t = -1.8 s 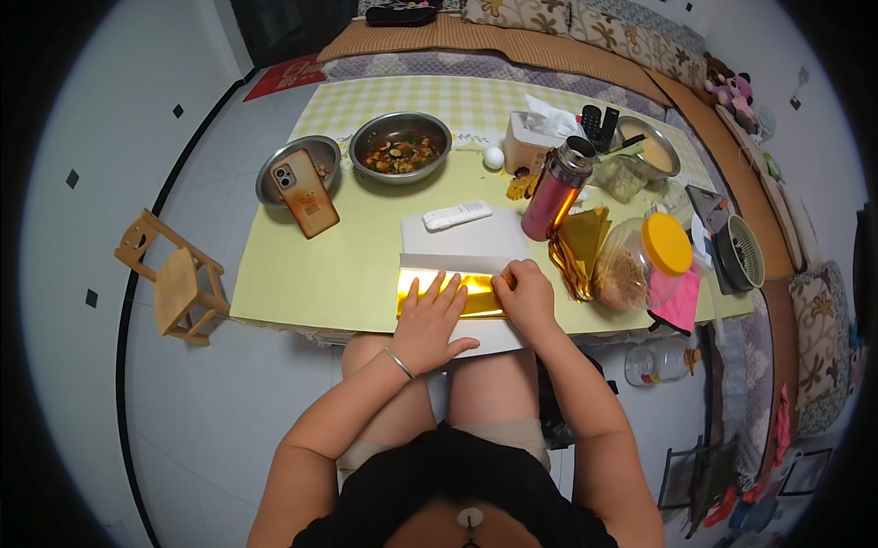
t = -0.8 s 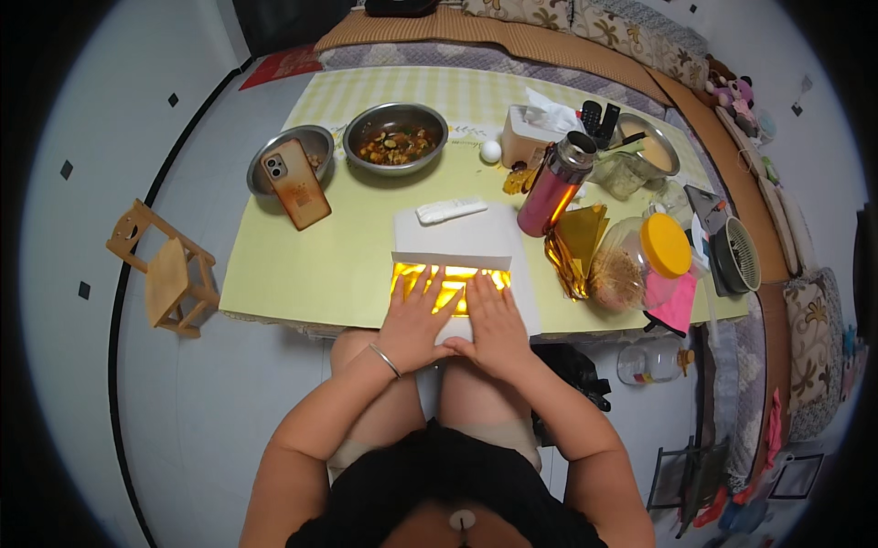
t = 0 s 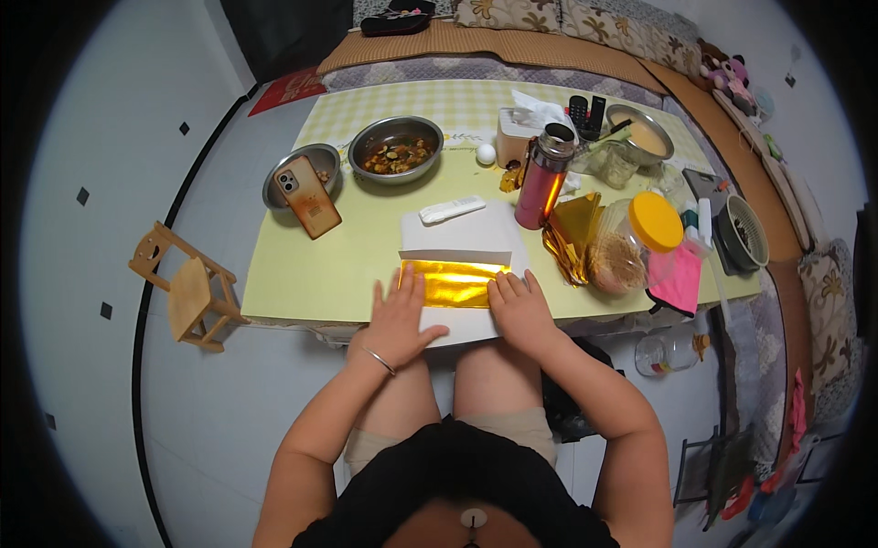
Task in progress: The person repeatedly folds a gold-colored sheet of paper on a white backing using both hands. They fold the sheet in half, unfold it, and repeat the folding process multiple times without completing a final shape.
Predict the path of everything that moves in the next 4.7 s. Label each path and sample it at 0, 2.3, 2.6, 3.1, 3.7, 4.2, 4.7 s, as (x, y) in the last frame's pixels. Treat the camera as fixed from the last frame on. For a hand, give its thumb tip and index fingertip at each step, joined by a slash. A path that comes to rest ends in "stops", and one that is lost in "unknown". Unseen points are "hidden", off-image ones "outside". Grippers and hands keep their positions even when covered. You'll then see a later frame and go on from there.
gold foil paper sheet: (454, 281) (455, 288) (457, 291) (454, 290) (454, 289) (453, 291) (468, 294)
left hand: (445, 329)/(417, 277) (430, 307)/(424, 304) (428, 298)/(418, 299) (427, 299)/(421, 293) (460, 349)/(450, 306) (457, 351)/(440, 304) (457, 303)/(472, 278)
right hand: (499, 306)/(496, 282) (458, 316)/(470, 313) (461, 312)/(469, 306) (462, 314)/(452, 288) (462, 312)/(457, 279) (468, 314)/(460, 286) (484, 295)/(478, 275)

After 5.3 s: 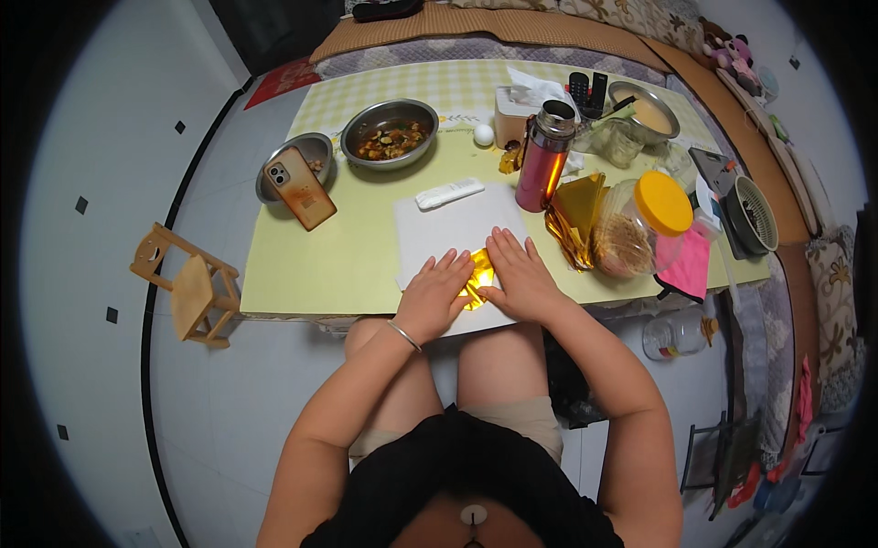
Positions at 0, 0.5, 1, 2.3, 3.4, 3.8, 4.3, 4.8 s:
gold foil paper sheet: (471, 278) (459, 281) (461, 287) (468, 324) (471, 297) (526, 257) (575, 210) (578, 208)
left hand: (462, 298)/(468, 260) (432, 282)/(420, 263) (429, 308)/(429, 280) (426, 322)/(429, 304) (419, 304)/(420, 299) (471, 279)/(467, 281) (558, 234)/(554, 243) (475, 319)/(467, 297)
right hand: (482, 289)/(491, 239) (480, 267)/(453, 239) (492, 276)/(478, 252) (502, 328)/(498, 298) (515, 308)/(513, 313) (597, 277)/(584, 265) (599, 301)/(590, 294) (510, 330)/(506, 305)

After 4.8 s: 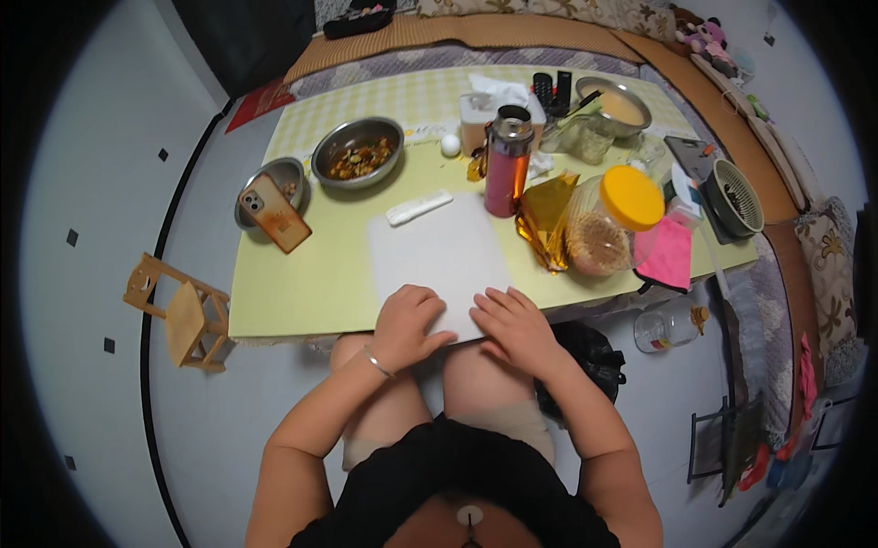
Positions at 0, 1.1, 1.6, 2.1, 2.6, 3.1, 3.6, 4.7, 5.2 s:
left hand: (451, 327)/(442, 307) (388, 279)/(368, 257) (390, 280)/(378, 256) (434, 321)/(438, 276) (379, 276)/(365, 245) (380, 267)/(375, 265) (382, 279)/(379, 288) (388, 293)/(378, 290) (404, 303)/(428, 285)
right hand: (488, 336)/(481, 311) (473, 246)/(488, 254) (472, 250)/(488, 256) (451, 279)/(456, 239) (491, 259)/(493, 235) (470, 251)/(474, 235) (477, 254)/(481, 264) (482, 283)/(492, 285) (440, 320)/(436, 278)

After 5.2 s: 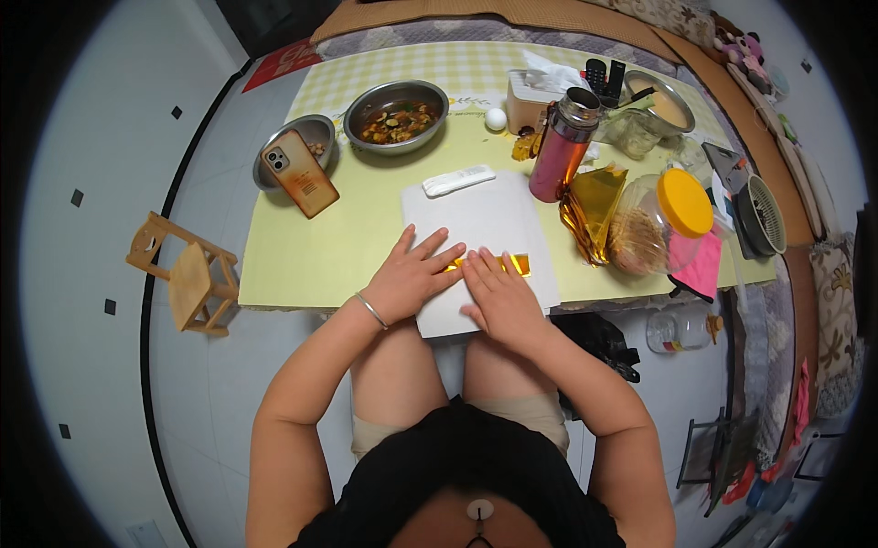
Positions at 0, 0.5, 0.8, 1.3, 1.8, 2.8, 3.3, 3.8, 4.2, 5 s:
gold foil paper sheet: (469, 266) (462, 266) (462, 266) (473, 270) (461, 300) (465, 280) (465, 272) (464, 271) (466, 275) (464, 242)
left hand: (437, 281)/(464, 265) (394, 311)/(412, 264) (484, 318)/(473, 258) (456, 280)/(459, 267) (417, 268)/(450, 257) (432, 293)/(428, 289) (478, 329)/(469, 276) (481, 338)/(472, 274) (446, 329)/(435, 273) (471, 278)/(463, 280)
right hand: (472, 303)/(473, 259) (517, 281)/(514, 254) (513, 278)/(511, 254) (511, 275)/(502, 246) (512, 302)/(511, 295) (503, 284)/(509, 280) (508, 265)/(521, 268) (485, 292)/(492, 246) (513, 307)/(508, 269) (503, 280)/(511, 267)

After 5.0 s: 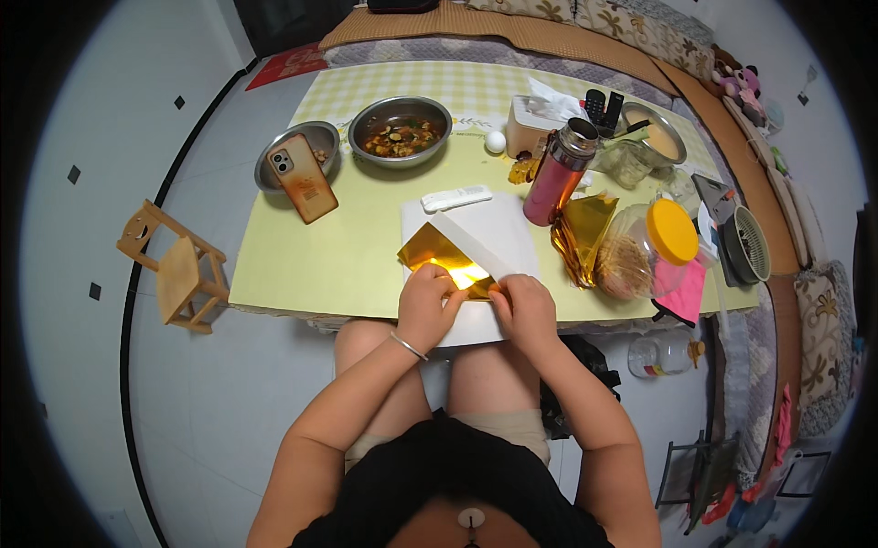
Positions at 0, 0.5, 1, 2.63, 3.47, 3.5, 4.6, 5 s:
gold foil paper sheet: (457, 259) (456, 257) (451, 264) (459, 288) (465, 296) (465, 296) (476, 299) (475, 300)
left hand: (462, 294)/(454, 295) (461, 289)/(453, 296) (418, 295)/(428, 281) (420, 308)/(420, 282) (447, 294)/(435, 257) (446, 297)/(434, 262) (473, 358)/(468, 295) (462, 370)/(481, 321)
right hand: (492, 298)/(501, 285) (460, 330)/(472, 284) (456, 341)/(454, 295) (464, 315)/(451, 290) (479, 273)/(463, 249) (480, 276)/(462, 253) (488, 308)/(480, 273) (486, 319)/(482, 274)

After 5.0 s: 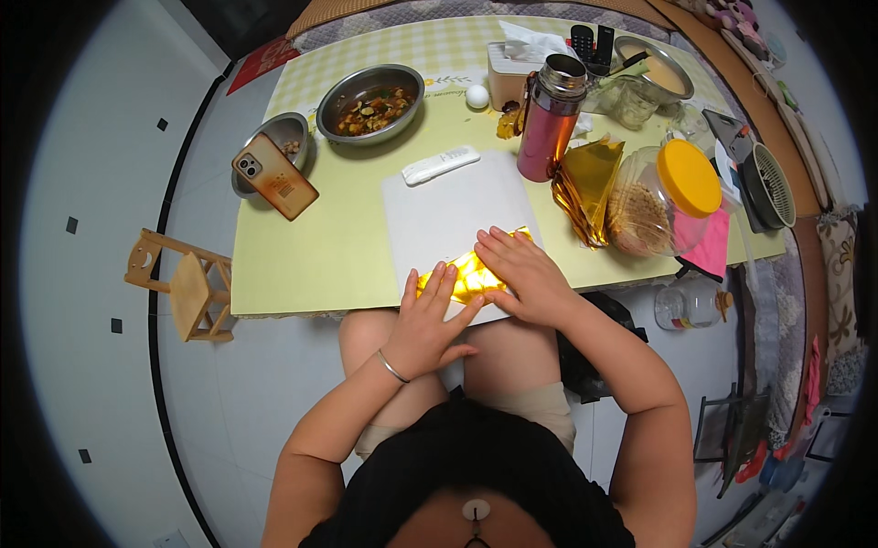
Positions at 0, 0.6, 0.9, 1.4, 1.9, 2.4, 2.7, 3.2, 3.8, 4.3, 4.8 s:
gold foil paper sheet: (472, 275) (473, 305) (471, 272) (466, 279) (500, 283) (588, 180) stops
gold foil paper sheet: hidden hidden hidden hidden hidden hidden (464, 233) (464, 245) (462, 272) (462, 238) (456, 231)
left hand: (472, 350)/(484, 296) (431, 308)/(432, 287) (414, 283)/(410, 276) (407, 291)/(403, 272) (440, 304)/(438, 302) (567, 203)/(567, 208) (502, 281)/(491, 263) (442, 327)/(438, 306) (417, 290)/(415, 272) (407, 261)/(400, 262) (408, 255)/(390, 244)
right hand: (490, 292)/(479, 244) (522, 303)/(513, 274) (526, 280)/(529, 271) (529, 284)/(524, 272) (559, 278)/(560, 256) (617, 279)/(607, 269) (544, 308)/(544, 282) (514, 296)/(517, 288) (517, 272)/(524, 271) (518, 257)/(520, 251) (510, 228)/(529, 241)

